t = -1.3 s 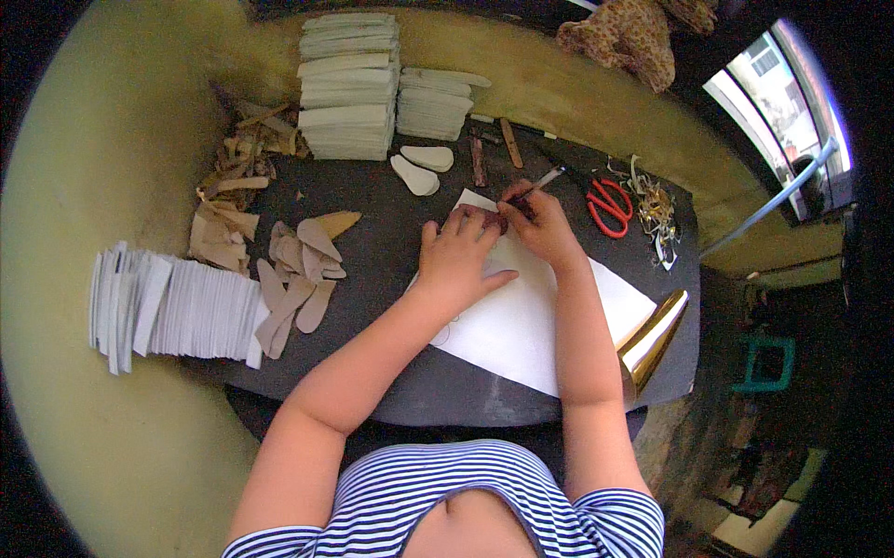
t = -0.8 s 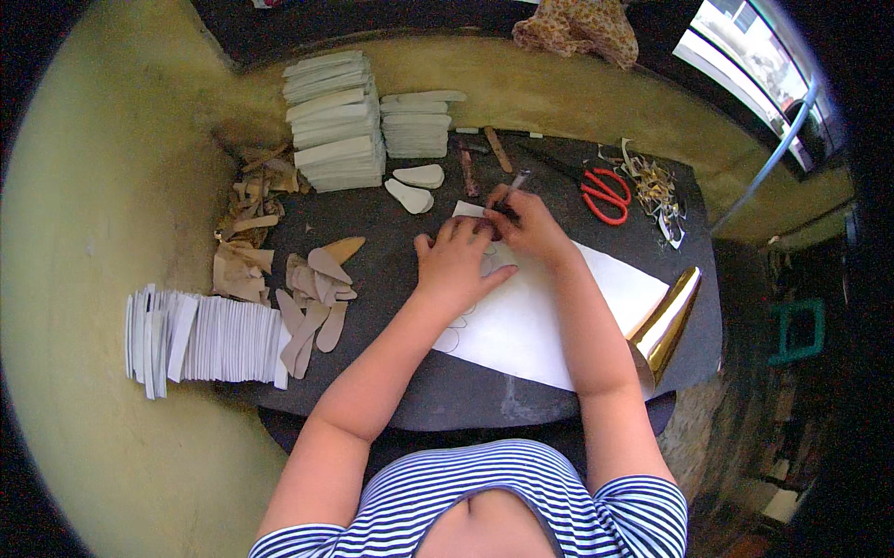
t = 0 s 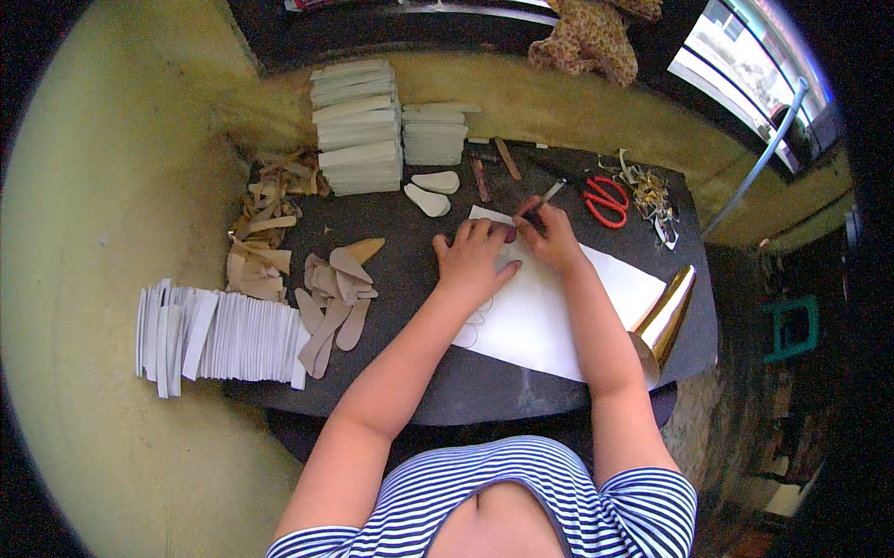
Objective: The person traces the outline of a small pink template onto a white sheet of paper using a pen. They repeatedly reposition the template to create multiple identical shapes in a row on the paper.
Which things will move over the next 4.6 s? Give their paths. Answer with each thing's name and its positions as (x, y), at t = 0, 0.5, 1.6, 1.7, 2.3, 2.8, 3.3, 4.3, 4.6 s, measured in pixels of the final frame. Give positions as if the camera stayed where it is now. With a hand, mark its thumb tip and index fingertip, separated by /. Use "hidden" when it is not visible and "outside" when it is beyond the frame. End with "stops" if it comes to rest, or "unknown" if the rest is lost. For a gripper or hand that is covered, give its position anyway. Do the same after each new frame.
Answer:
pen: (545, 198) (547, 214) (547, 210) (546, 212) (541, 215) (543, 223) (544, 224) (542, 232) (541, 231)
right hand: (517, 220)/(521, 217) (518, 228)/(523, 228) (517, 229)/(522, 225) (515, 233)/(519, 229) (513, 235)/(516, 229) (508, 241)/(512, 235) stops

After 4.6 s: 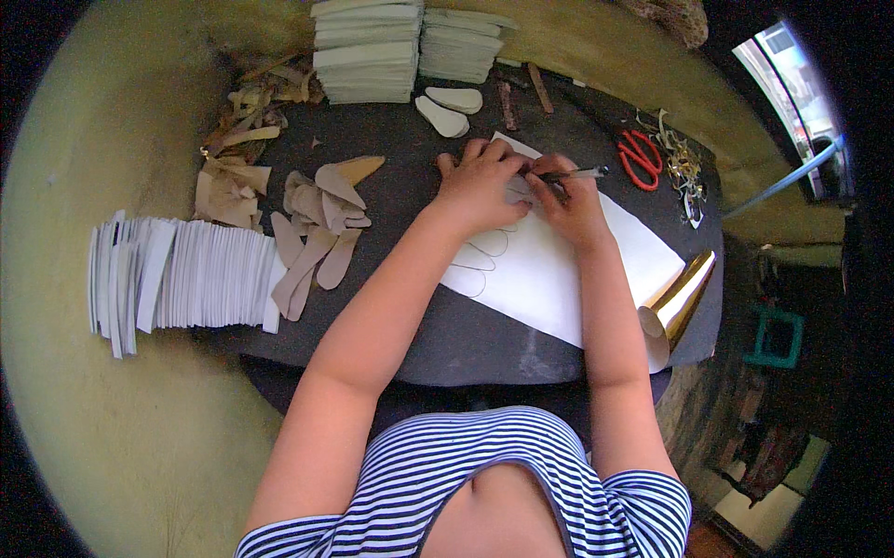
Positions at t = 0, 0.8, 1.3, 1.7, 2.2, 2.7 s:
left hand: (520, 211)/(519, 166) (523, 209)/(523, 140) (522, 204)/(512, 161) (521, 207)/(509, 156) (507, 184)/(511, 156) (502, 180)/(508, 156)

